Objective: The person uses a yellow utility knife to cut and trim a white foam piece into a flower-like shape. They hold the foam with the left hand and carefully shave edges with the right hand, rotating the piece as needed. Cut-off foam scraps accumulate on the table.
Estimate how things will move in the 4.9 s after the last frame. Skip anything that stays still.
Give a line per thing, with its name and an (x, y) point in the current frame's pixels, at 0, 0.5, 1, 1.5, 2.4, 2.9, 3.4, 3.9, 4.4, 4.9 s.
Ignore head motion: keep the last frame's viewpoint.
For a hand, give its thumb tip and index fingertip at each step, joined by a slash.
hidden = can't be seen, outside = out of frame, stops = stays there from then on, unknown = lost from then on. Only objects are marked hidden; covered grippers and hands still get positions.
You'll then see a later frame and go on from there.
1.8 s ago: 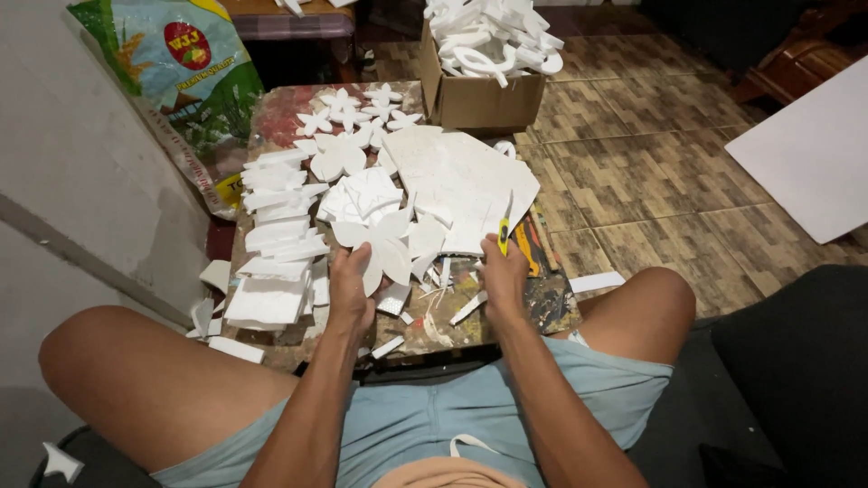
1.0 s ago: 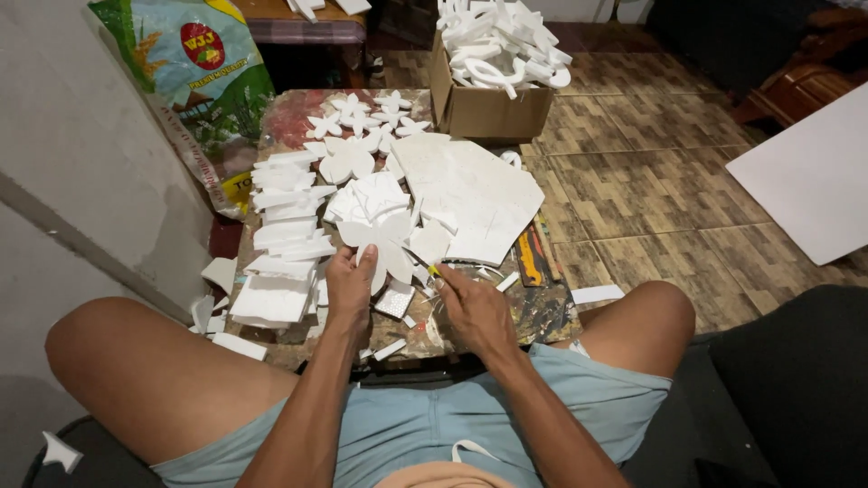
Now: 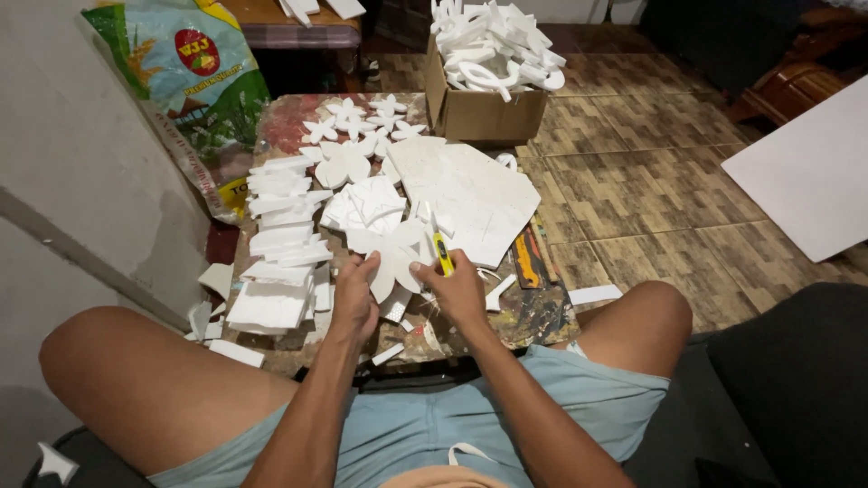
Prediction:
white foam flower cutout: (389, 255) (388, 252) (386, 241) stops
yellow utility knife: (442, 251) (492, 244) (415, 276) (400, 285) (393, 280) (384, 283) (384, 281) (385, 280) (386, 282) (389, 289)
right hand: (406, 271)/(427, 273) (496, 266)/(483, 271) (411, 304)/(409, 287) (401, 307)/(398, 280) (390, 302)/(393, 278) (379, 305)/(376, 287) (379, 303)/(382, 282) (380, 301)/(383, 279) (381, 303)/(387, 279) (386, 315)/(390, 293)

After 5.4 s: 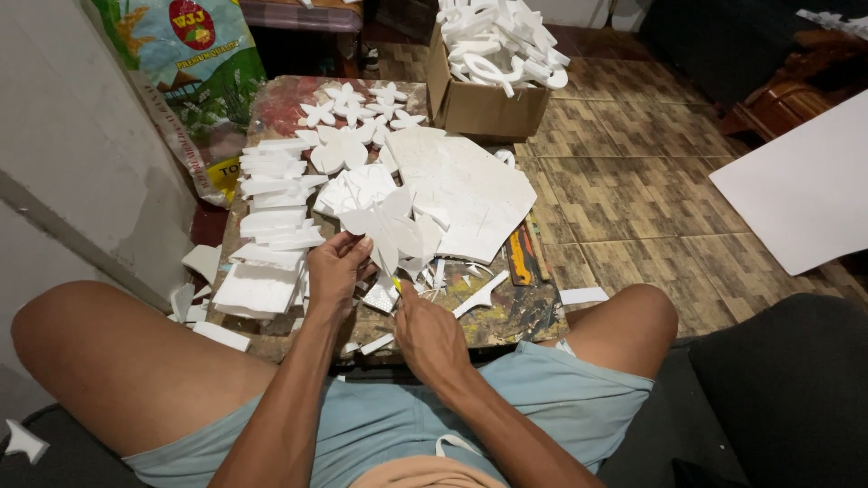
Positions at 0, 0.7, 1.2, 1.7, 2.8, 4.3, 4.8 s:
yellow utility knife: (397, 286) (400, 289) (436, 276) (479, 270) (394, 268) stops
right hand: (397, 315)/(399, 289) (401, 323)/(402, 296) (429, 294)/(424, 296) (479, 264)/(478, 253) (393, 290)/(396, 267) (397, 290)/(399, 270) (400, 296)/(398, 274)

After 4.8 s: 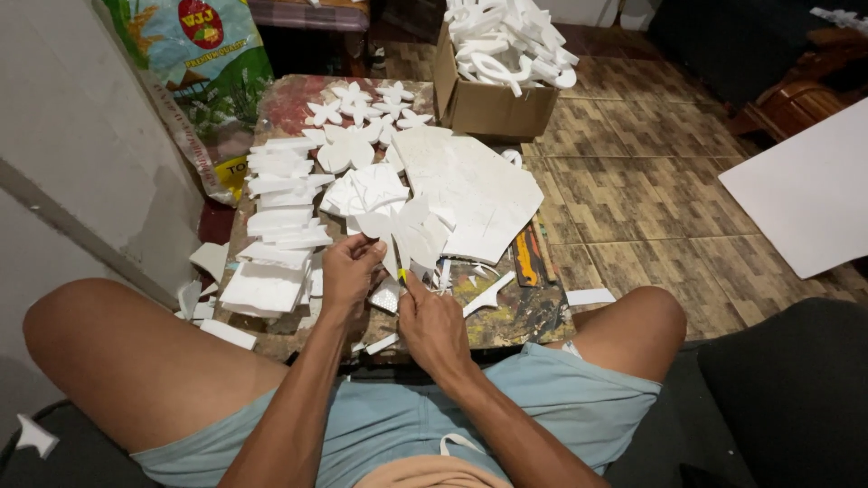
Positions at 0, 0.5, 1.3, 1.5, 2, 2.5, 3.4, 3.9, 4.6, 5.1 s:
yellow utility knife: (403, 274) (404, 273) (401, 273) (401, 277) (403, 275) (406, 279) (410, 285) (411, 291) stops
right hand: (407, 297)/(405, 274) (409, 298)/(407, 276) (403, 297)/(401, 276) (407, 302)/(401, 277) (407, 303)/(403, 279) (412, 305)/(407, 283) (424, 314)/(414, 291) stops

